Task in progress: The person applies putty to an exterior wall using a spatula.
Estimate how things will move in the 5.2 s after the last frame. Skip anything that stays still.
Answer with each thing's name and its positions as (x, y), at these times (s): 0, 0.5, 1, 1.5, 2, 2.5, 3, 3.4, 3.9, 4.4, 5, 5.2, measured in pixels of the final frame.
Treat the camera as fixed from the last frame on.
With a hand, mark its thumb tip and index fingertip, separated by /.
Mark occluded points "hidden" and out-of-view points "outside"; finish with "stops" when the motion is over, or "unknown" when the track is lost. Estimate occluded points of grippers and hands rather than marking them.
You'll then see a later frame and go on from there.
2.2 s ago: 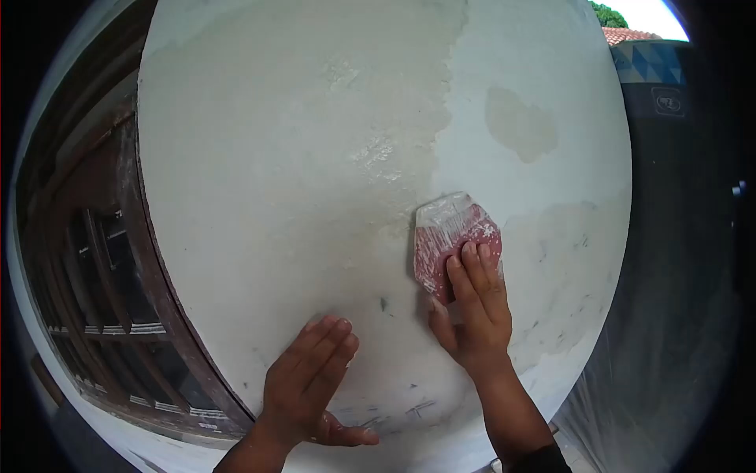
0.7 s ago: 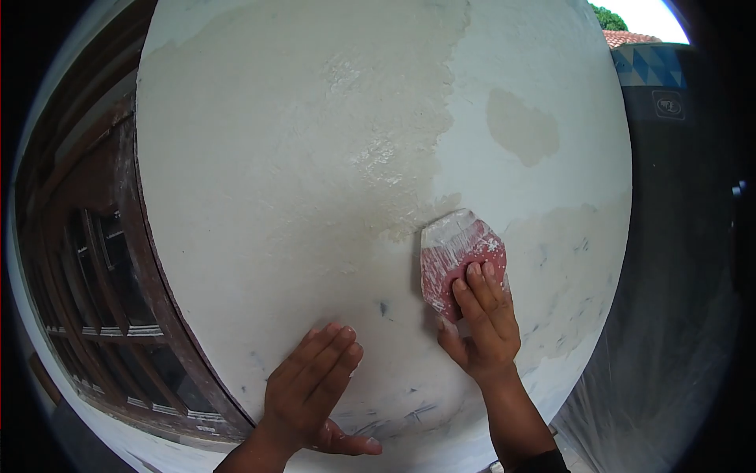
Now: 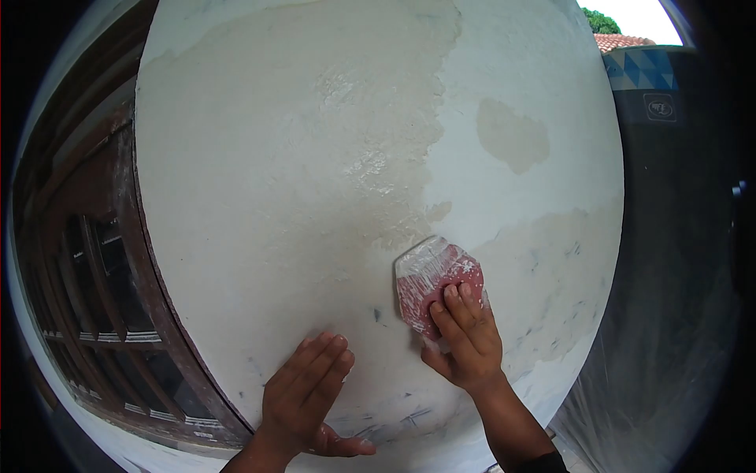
red putty-covered spatula: (438, 286) (432, 271) (409, 255) (443, 278) (439, 264) (431, 270) (443, 272) (459, 251) (448, 240) (457, 242) (448, 251) (451, 241)
right hand: (426, 334)/(434, 302) (421, 324)/(426, 291) (403, 313)/(403, 278) (431, 326)/(435, 295) (429, 318)/(433, 287) (426, 320)/(425, 289) (433, 323)/(436, 294) (448, 306)/(452, 275) (453, 294)/(447, 267) (461, 297)/(457, 269) (455, 306)/(451, 280) (452, 298)/(453, 270)

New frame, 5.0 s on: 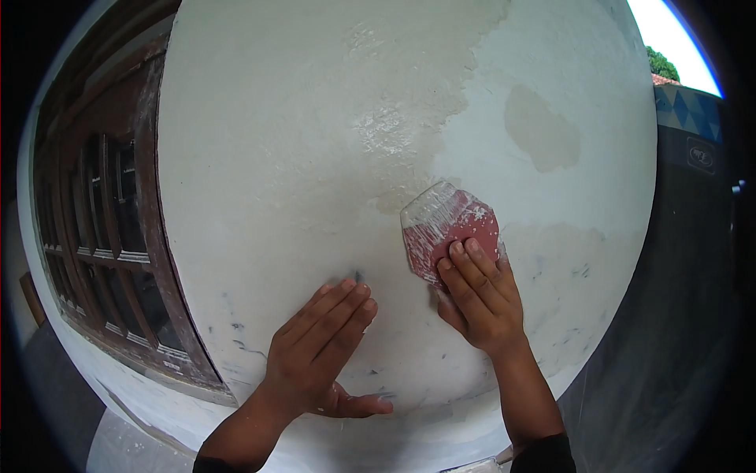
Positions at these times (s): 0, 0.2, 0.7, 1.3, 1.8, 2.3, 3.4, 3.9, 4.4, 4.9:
red putty-covered spatula: (449, 232) (453, 221) (430, 236) (443, 225) (421, 439) outside outside stops
left hand: (402, 400)/(372, 306) (402, 395)/(370, 301) (382, 381)/(344, 287) (364, 410)/(330, 307) outside/(333, 432) outside outside outside stops
right hand: (443, 292)/(444, 262) (441, 281)/(447, 251) (426, 294)/(425, 267) (428, 289)/(435, 260) (422, 469)/(431, 451) outside outside outside stops

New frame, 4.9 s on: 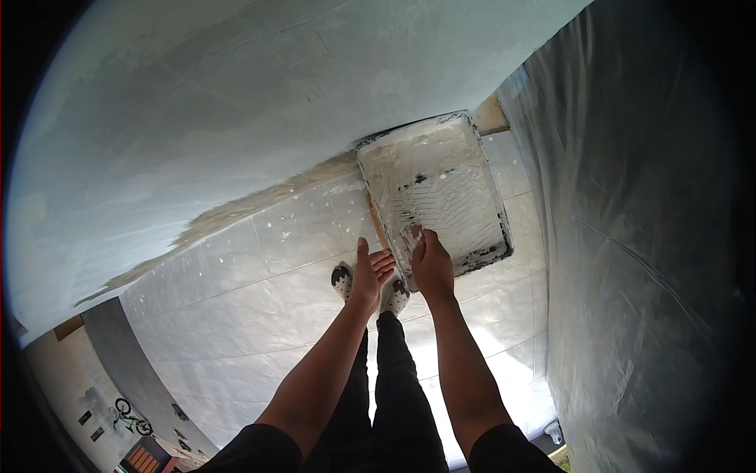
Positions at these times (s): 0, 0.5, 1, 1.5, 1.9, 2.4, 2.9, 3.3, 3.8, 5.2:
red putty-covered spatula: (409, 246) (411, 246) (419, 242) (420, 246) (451, 237) (412, 253) (434, 239) (418, 239) (438, 253) (423, 247)
right hand: (421, 242)/(423, 232) (427, 243)/(429, 232) (431, 240)/(433, 230) (434, 243)/(435, 232) (465, 236)/(469, 225) (425, 251)/(428, 239) (442, 238)/(446, 225) (427, 232)/(430, 221) (445, 254)/(451, 241) (432, 246)/(435, 232)

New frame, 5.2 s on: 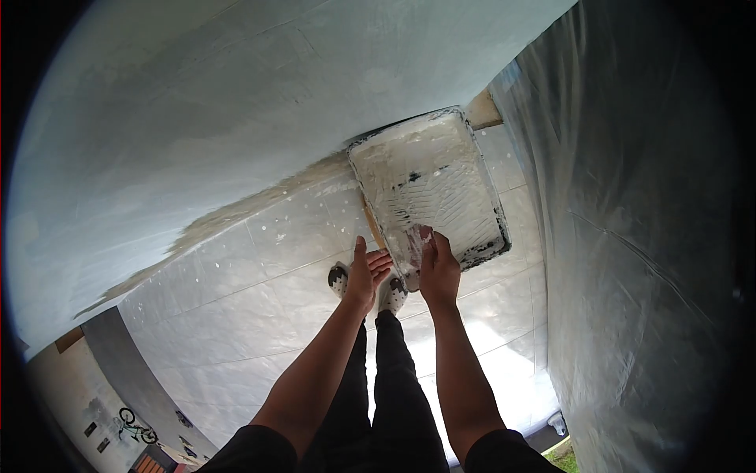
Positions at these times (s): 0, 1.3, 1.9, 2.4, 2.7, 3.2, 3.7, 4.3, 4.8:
red putty-covered spatula: (419, 246) (410, 215) (427, 261) (407, 256) (413, 253) (408, 237) (414, 250) (409, 237) (424, 257)
right hand: (429, 245)/(431, 231) (426, 208)/(428, 197) (434, 263)/(437, 250) (421, 257)/(421, 244) (424, 253)/(426, 239) (416, 235)/(418, 221) (429, 248)/(430, 235) (423, 232)/(426, 220) (430, 260)/(434, 245)

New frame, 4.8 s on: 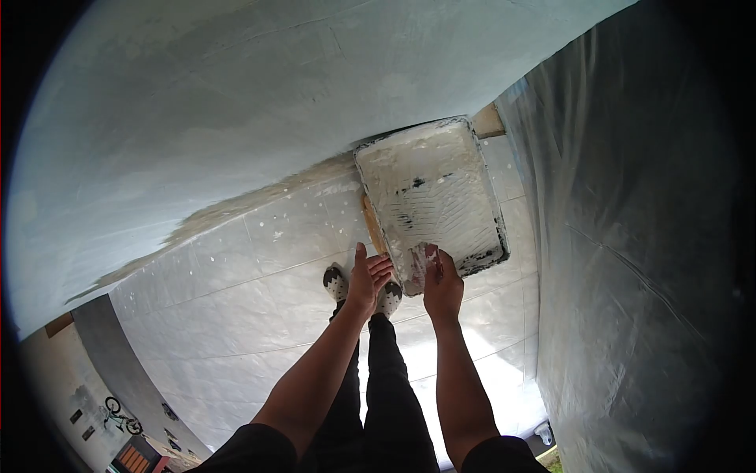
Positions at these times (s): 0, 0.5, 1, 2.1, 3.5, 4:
red putty-covered spatula: (424, 263) (410, 267) (415, 260) (397, 276) (411, 248) (449, 283)
left hand: (356, 242)/(388, 255) (357, 243)/(388, 256) (354, 243)/(386, 258) (339, 231)/(387, 253) (342, 247)/(387, 260) (311, 270)/(355, 266)
right hand: (431, 266)/(435, 251) (422, 270)/(425, 256) (417, 277)/(423, 257) (389, 289)/(395, 286) (426, 237)/(428, 240) (474, 288)/(455, 258)

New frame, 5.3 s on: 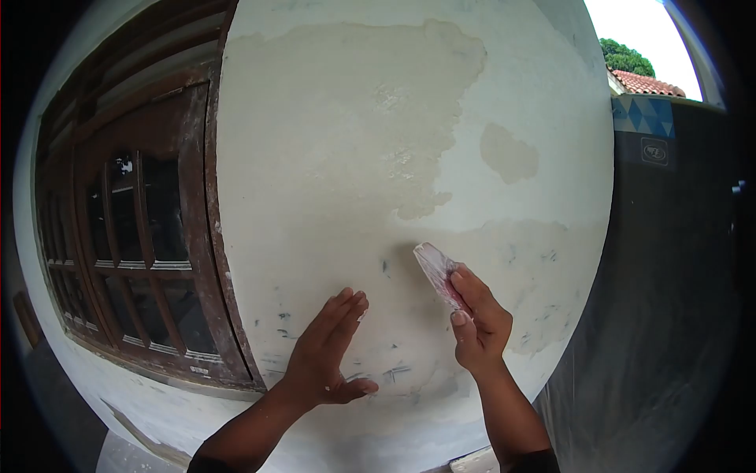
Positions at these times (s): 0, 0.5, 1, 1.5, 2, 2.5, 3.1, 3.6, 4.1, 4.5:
red putty-covered spatula: (442, 278) (423, 238) (436, 240) (430, 227) (437, 231) (436, 231) (434, 231) (451, 231) (435, 230) (448, 233)
left hand: (387, 388)/(361, 303) (394, 345)/(362, 265) (401, 336)/(372, 259) (404, 337)/(375, 260) (402, 341)/(372, 264) (408, 337)/(380, 261) stops
right hand: (461, 303)/(459, 277) (423, 277)/(420, 250) (441, 278)/(435, 255) (433, 268)/(430, 244) (439, 268)/(436, 244) (438, 268)/(435, 244) (435, 272)/(436, 245) (447, 268)/(448, 242) (435, 270)/(432, 243) (443, 271)/(443, 246)

